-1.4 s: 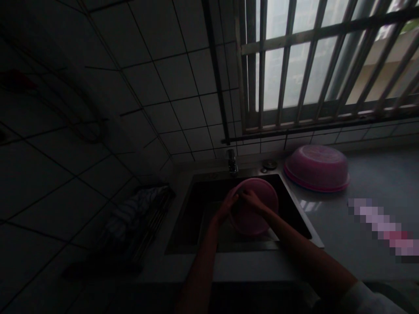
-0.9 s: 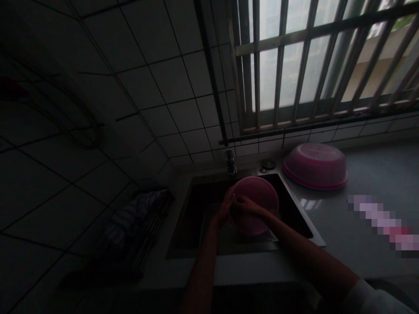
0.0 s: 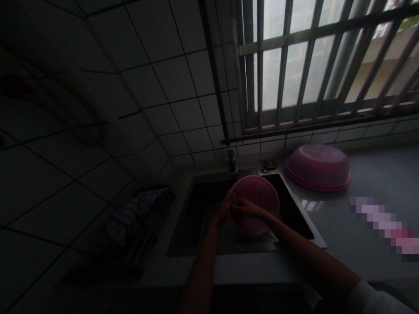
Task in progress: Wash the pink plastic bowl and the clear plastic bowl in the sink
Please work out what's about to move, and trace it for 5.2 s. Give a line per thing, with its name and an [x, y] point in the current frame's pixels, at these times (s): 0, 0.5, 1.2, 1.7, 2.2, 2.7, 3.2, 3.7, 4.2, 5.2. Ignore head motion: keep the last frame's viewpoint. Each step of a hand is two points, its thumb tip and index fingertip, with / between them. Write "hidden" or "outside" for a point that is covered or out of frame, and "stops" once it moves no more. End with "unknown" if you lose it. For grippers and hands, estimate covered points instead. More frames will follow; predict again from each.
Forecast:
pink plastic bowl: [254, 205] [251, 205] [252, 204] [254, 203] [254, 206] [252, 204] [253, 204] [252, 203] [256, 206] [240, 199]
small dark scrubbing sponge: [234, 208] [236, 198] [241, 192] [238, 197] [235, 203] [234, 207] [233, 206] [236, 207] [240, 195] [249, 188]
left hand: [235, 194]/[238, 188] [242, 205]/[236, 188] [241, 203]/[237, 187] [236, 194]/[237, 188] [236, 194]/[238, 189] [235, 194]/[235, 188] [233, 193]/[237, 189] [235, 194]/[232, 189] [239, 198]/[238, 191] [243, 200]/[233, 186]
right hand: [233, 205]/[232, 204] [235, 199]/[235, 200] [242, 192]/[240, 191] [238, 195]/[237, 197] [235, 200]/[235, 202] [233, 206]/[232, 205] [232, 203]/[232, 204] [234, 204]/[233, 204] [237, 195]/[236, 196] [246, 184]/[244, 187]

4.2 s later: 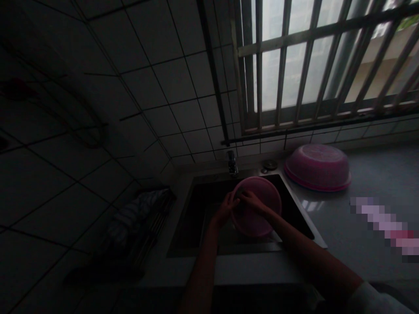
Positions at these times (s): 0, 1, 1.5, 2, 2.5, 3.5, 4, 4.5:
pink plastic bowl: [256, 207] [240, 200] [251, 201] [256, 207] [255, 204] [255, 208] [251, 202] [255, 207]
small dark scrubbing sponge: [240, 196] [249, 189] [233, 204] [235, 206] [237, 202] [237, 204] [236, 208] [237, 203]
left hand: [239, 199]/[238, 192] [243, 201]/[234, 187] [231, 192]/[236, 189] [234, 195]/[237, 190] stops
right hand: [237, 196]/[236, 197] [246, 185]/[244, 188] [232, 205]/[232, 206] [234, 206]/[233, 205] [236, 205]/[236, 205] [234, 203]/[235, 204] [233, 208]/[233, 207] [233, 205]/[233, 203]

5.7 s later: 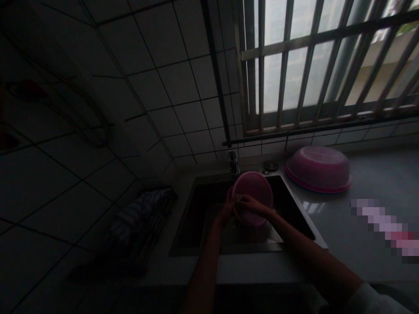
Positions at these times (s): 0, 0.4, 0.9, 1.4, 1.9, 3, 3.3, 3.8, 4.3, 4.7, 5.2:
pink plastic bowl: [253, 200] [258, 206] stops
small dark scrubbing sponge: [238, 201] [245, 195] [242, 195] [240, 197] [238, 201] [238, 201] [246, 192] [247, 191] [246, 191] [241, 197] [241, 197]
left hand: [238, 195]/[234, 187] [240, 196]/[242, 190] stops
right hand: [236, 203]/[236, 204] [241, 193]/[239, 192] [241, 194]/[239, 194] [239, 197]/[238, 198] [238, 200]/[236, 199] [237, 200]/[236, 200] [244, 191]/[242, 191] [246, 188]/[244, 188] [244, 190]/[243, 190] [240, 196]/[239, 196] [240, 197]/[238, 197]

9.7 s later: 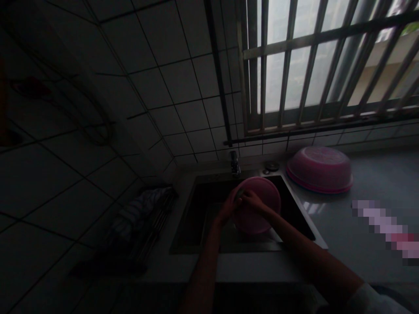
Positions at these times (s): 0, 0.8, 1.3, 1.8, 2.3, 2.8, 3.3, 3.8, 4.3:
small dark scrubbing sponge: [240, 196] [243, 195] [245, 193] [244, 195] [248, 191] [245, 192] [243, 195] [241, 192] [243, 190]
left hand: [242, 199]/[241, 187] [245, 201]/[242, 188] [244, 202]/[242, 187] [241, 199]/[238, 189] [242, 199]/[241, 190] [240, 196]/[243, 189] [237, 195]/[242, 191] [235, 191]/[241, 194] [234, 189]/[243, 195]
right hand: [240, 196]/[239, 197] [242, 196]/[240, 194] [244, 193]/[242, 192] [243, 194]/[242, 195] [246, 189]/[245, 189] [242, 191]/[240, 191] stops

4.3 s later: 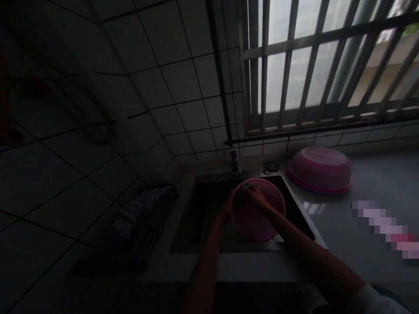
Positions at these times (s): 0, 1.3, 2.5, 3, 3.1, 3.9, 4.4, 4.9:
small dark scrubbing sponge: [244, 190] [237, 207] [245, 192] [243, 196] [247, 190] [235, 209] stops
left hand: [234, 189]/[243, 195] [238, 194]/[241, 191] [240, 196]/[242, 188] [240, 195]/[242, 189] [239, 195]/[242, 188] [238, 195]/[240, 189] [233, 192]/[240, 193] [236, 194]/[240, 190]
right hand: [241, 192]/[240, 193] [235, 204]/[233, 205] [243, 191]/[241, 191] [242, 194]/[241, 194] [246, 188]/[244, 188] [235, 206]/[234, 205] [232, 212]/[231, 211] [235, 211]/[235, 210]

